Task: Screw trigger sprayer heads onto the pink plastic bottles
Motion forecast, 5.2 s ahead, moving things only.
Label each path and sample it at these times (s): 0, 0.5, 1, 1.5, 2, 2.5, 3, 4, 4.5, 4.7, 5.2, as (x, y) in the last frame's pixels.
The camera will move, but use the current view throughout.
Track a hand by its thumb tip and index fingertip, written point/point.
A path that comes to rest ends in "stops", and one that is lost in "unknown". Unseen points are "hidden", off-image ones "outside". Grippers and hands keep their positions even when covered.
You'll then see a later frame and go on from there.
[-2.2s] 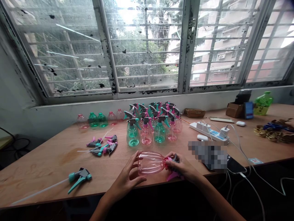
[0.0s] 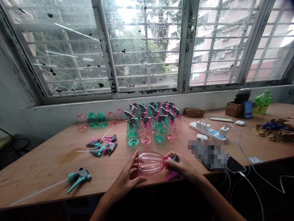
pink plastic bottle with trigger sprayer: (155, 163) (155, 162) (164, 161) (174, 158) (167, 160) (159, 160) (158, 159) stops
left hand: (145, 178)/(138, 151) (145, 178)/(138, 150) (154, 177)/(148, 150) (166, 172)/(159, 150) (158, 173)/(151, 149) (150, 169)/(142, 147) (150, 169)/(141, 146) stops
right hand: (166, 161)/(166, 161) (166, 160)/(167, 161) (175, 158)/(174, 159) (183, 153)/(184, 159) (178, 155)/(177, 156) (170, 158)/(170, 160) (169, 158)/(169, 159) stops

